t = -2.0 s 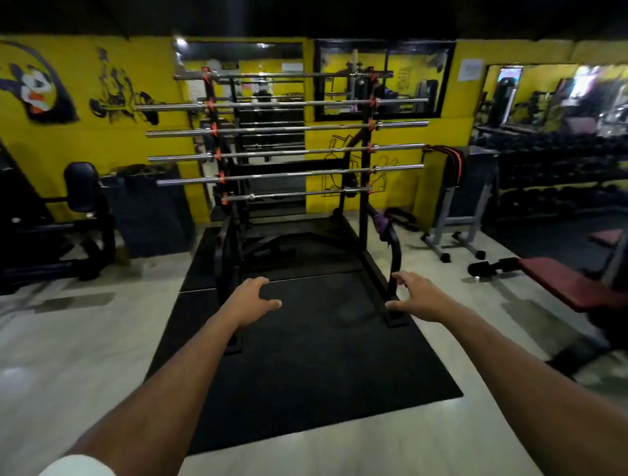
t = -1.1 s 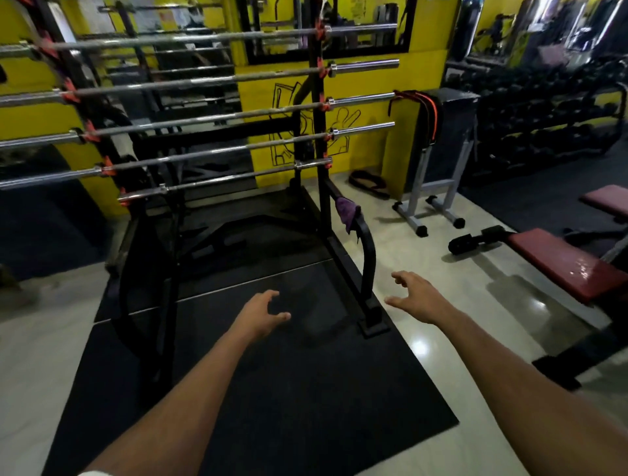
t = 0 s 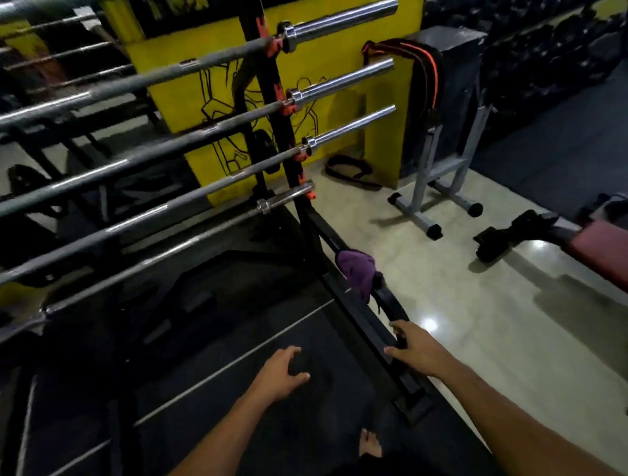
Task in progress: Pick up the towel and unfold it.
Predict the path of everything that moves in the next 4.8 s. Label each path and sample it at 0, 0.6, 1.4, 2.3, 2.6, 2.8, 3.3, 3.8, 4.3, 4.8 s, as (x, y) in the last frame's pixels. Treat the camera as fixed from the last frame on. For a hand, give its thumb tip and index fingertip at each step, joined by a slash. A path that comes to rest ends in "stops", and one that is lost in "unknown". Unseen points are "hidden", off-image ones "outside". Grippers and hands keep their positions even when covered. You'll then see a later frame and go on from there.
purple towel with black trim: (357, 271) (357, 271) (365, 266) (353, 211) (339, 186) (339, 184) (315, 174) (336, 186) (350, 181) (336, 155)
left hand: (309, 376)/(301, 351) (294, 273)/(293, 264) (318, 232)/(320, 223) (342, 201)/(351, 187) (332, 154)/(337, 151) (324, 136)/(324, 136) (304, 149)/(308, 147) (325, 156)/(326, 155) (328, 153)/(332, 151) (313, 134)/(313, 131)
right hand: (386, 354)/(391, 327) (348, 269)/(355, 261) (354, 246)/(360, 245) (346, 194)/(353, 199) (341, 162)/(344, 159) (355, 179)/(358, 179) (326, 153)/(326, 154) (337, 151)/(344, 145) (338, 140)/(349, 139) (349, 132)/(354, 128)

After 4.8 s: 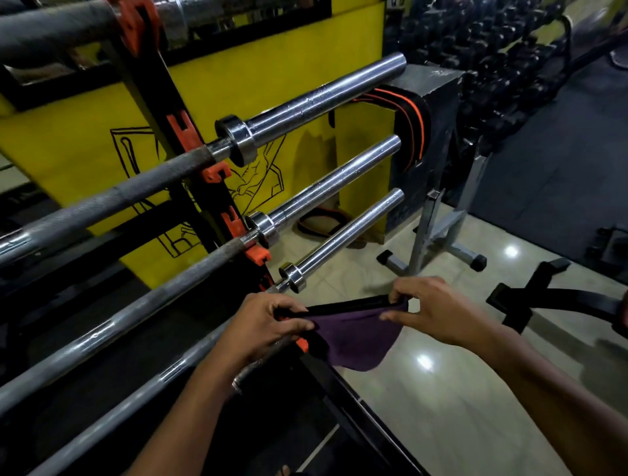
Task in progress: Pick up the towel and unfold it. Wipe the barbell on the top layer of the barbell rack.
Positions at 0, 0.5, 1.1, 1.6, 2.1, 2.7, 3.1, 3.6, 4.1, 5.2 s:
purple towel with black trim: (353, 335) (326, 325) (329, 293) (320, 259) (340, 395) (317, 287) (308, 240) (296, 211) (270, 178) outside
left hand: (312, 326)/(310, 318) (281, 290)/(282, 267) (270, 253)/(283, 242) (271, 219)/(278, 209) (331, 357)/(332, 352) (297, 317)/(291, 266) (246, 222)/(265, 190) (231, 191)/(234, 174) (196, 114)/(216, 107) outside
right hand: (383, 317)/(391, 309) (361, 284)/(362, 287) (353, 243)/(357, 238) (370, 189)/(385, 190) (382, 334)/(376, 337) (354, 271)/(352, 250) (358, 203)/(348, 184) (371, 179)/(355, 181) (346, 150)/(341, 128) outside

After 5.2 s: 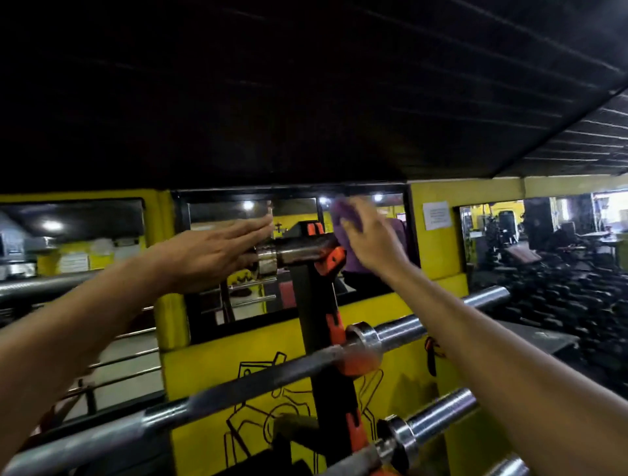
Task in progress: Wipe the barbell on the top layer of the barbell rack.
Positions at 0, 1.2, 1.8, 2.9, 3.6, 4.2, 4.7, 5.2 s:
purple towel with black trim: (355, 236) (353, 223) (331, 184) (310, 240) (303, 308) (324, 367) (413, 317) (380, 245)
left hand: (260, 255)/(276, 220) (253, 254)/(274, 223) (225, 260)/(251, 229) (178, 273)/(210, 246) (227, 295)/(244, 237) (337, 306)/(339, 285) (268, 252)/(289, 218) (256, 256)/(278, 223)
right hand: (349, 213)/(349, 197) (350, 223)/(348, 215) (338, 157)/(334, 156) (296, 216)/(304, 213) (305, 279)/(297, 277) (368, 338)/(375, 319) (471, 291)/(426, 289) (390, 235)/(371, 242)

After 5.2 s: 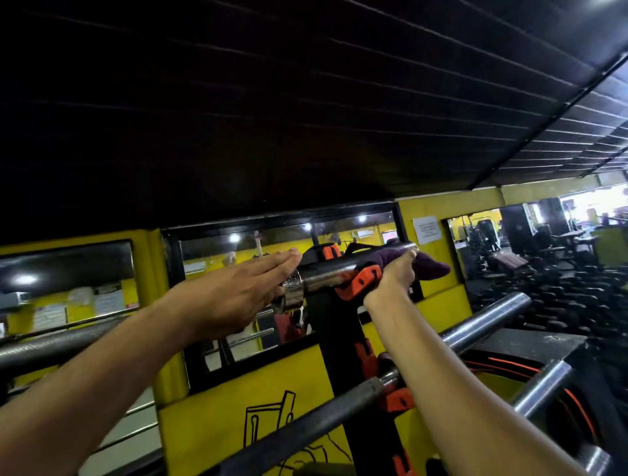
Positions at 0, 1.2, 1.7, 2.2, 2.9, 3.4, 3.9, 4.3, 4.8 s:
purple towel with black trim: (402, 261) (400, 313) (336, 322) (322, 331) (312, 343) (259, 272) (258, 279) (258, 281) (279, 358)
left hand: (282, 286)/(300, 248) (273, 288)/(289, 243) (162, 336)/(197, 283) (165, 334)/(198, 282) (161, 336)/(198, 282) (168, 315)/(195, 270) (170, 316)/(193, 270) (166, 315)/(194, 269) (156, 328)/(192, 279)
right hand: (413, 249)/(390, 259) (421, 276)/(403, 284) (353, 297)/(369, 284) (330, 312)/(336, 283) (315, 312)/(312, 288) (243, 261)/(260, 269) (243, 272)/(264, 276) (254, 281)/(262, 267) (300, 334)/(285, 336)

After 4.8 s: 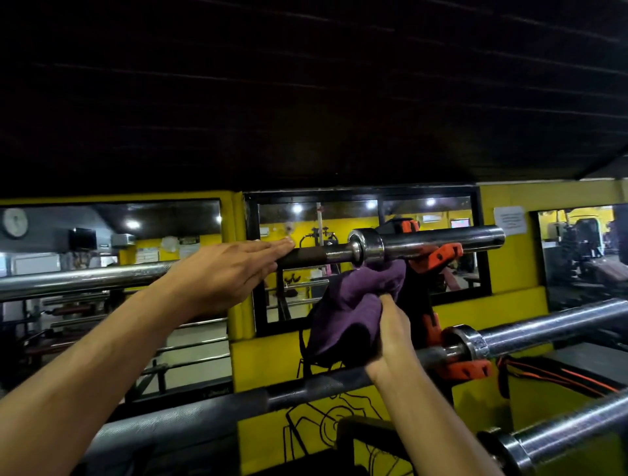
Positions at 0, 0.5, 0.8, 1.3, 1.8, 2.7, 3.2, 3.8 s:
purple towel with black trim: (353, 310) (352, 285) (349, 301) (390, 282) (373, 221) (223, 221) (310, 268) (289, 277)
left hand: (274, 262)/(296, 231) (274, 258)/(296, 228) (276, 257)/(299, 228) (272, 265)/(295, 237) (154, 293)/(181, 239) (21, 304)/(78, 252) (51, 299)/(75, 253) (54, 285)/(91, 258)
right hand: (374, 294)/(360, 293) (384, 262)/(364, 255) (374, 269)/(361, 268) (408, 271)/(387, 262) (392, 210)/(377, 204) (200, 228)/(213, 225) (283, 232)/(309, 253) (247, 233)/(284, 252)

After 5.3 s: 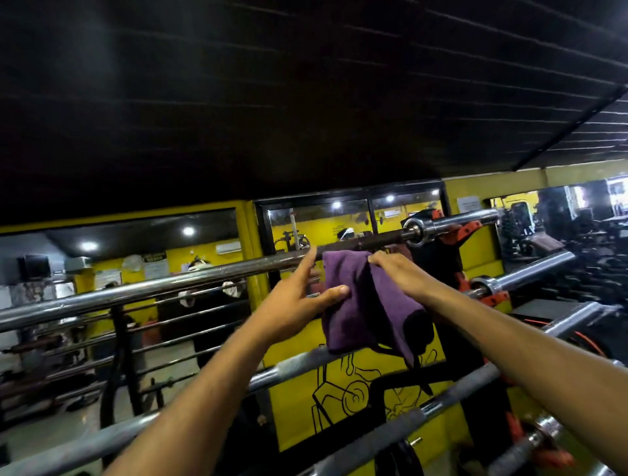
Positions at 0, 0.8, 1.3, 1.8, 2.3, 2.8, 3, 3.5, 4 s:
purple towel with black trim: (371, 302) (410, 340) (395, 265) (388, 226) (330, 238) (387, 228) (334, 246) (384, 231) (322, 277)
left hand: (346, 287)/(337, 258) (429, 316)/(415, 318) unknown
right hand: (369, 255)/(371, 276) (430, 320)/(388, 309) unknown

